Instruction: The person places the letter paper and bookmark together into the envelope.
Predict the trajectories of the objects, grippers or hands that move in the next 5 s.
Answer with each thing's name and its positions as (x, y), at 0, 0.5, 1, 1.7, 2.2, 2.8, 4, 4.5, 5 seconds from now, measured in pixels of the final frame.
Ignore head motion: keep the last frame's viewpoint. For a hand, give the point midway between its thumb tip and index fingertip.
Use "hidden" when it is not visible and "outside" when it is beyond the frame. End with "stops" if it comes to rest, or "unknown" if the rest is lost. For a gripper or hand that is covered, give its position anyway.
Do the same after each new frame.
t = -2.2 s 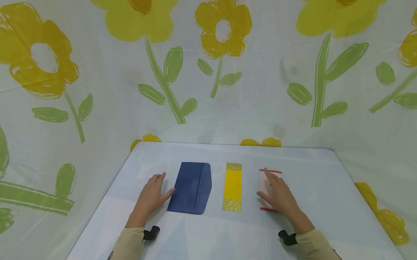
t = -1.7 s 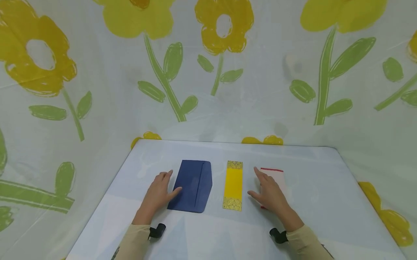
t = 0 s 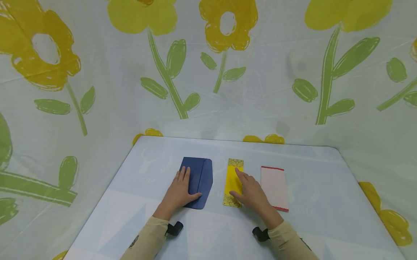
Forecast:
right hand: (232, 182) (230, 182) (225, 181) (212, 182) (210, 181) stops

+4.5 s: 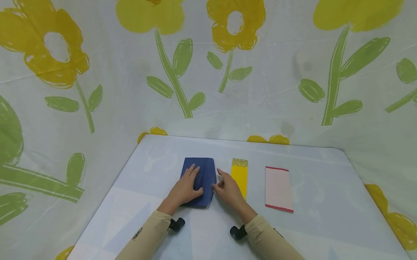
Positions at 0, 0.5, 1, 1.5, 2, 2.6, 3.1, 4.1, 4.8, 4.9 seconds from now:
left hand: (200, 179) (204, 183) (207, 184) (205, 182) (204, 186) stops
right hand: (214, 178) (213, 180) (216, 181) (217, 181) (217, 181) (217, 182) (222, 179) (242, 178) stops

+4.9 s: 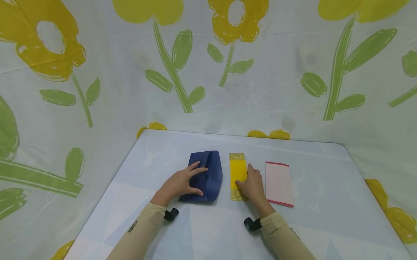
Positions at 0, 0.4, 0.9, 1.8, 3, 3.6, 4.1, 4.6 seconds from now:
yellow bookmark: (238, 176) (238, 176) (238, 176) (240, 176) (239, 172) (236, 171) (233, 172) (230, 172)
right hand: (242, 174) (242, 174) (241, 174) (243, 172) (245, 168) (242, 168) (239, 168) (236, 168)

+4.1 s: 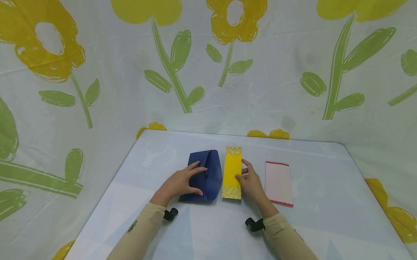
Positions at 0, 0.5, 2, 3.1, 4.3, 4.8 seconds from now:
yellow bookmark: (232, 172) (229, 172) (225, 172) (217, 175) (212, 176) (212, 176)
right hand: (238, 168) (235, 168) (230, 168) (222, 170) (215, 171) (216, 170)

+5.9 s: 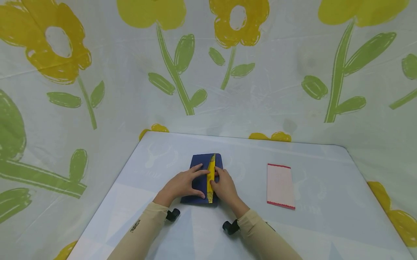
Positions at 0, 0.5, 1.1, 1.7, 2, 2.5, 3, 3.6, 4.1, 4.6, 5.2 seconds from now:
right hand: (211, 175) (212, 173) (210, 174) (208, 175) (209, 175) (211, 174) (214, 173) (221, 172) (229, 170) (236, 169) (243, 170)

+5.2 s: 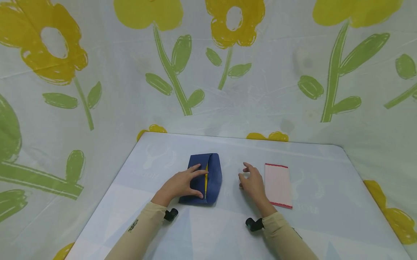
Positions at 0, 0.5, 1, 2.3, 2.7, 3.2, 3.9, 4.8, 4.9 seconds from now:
dark blue envelope: (203, 179) (203, 179) (203, 178) (206, 178) (207, 178) (208, 178) (210, 178) stops
right hand: (241, 169) (246, 171) (255, 171) (277, 172) (282, 173) (287, 177) stops

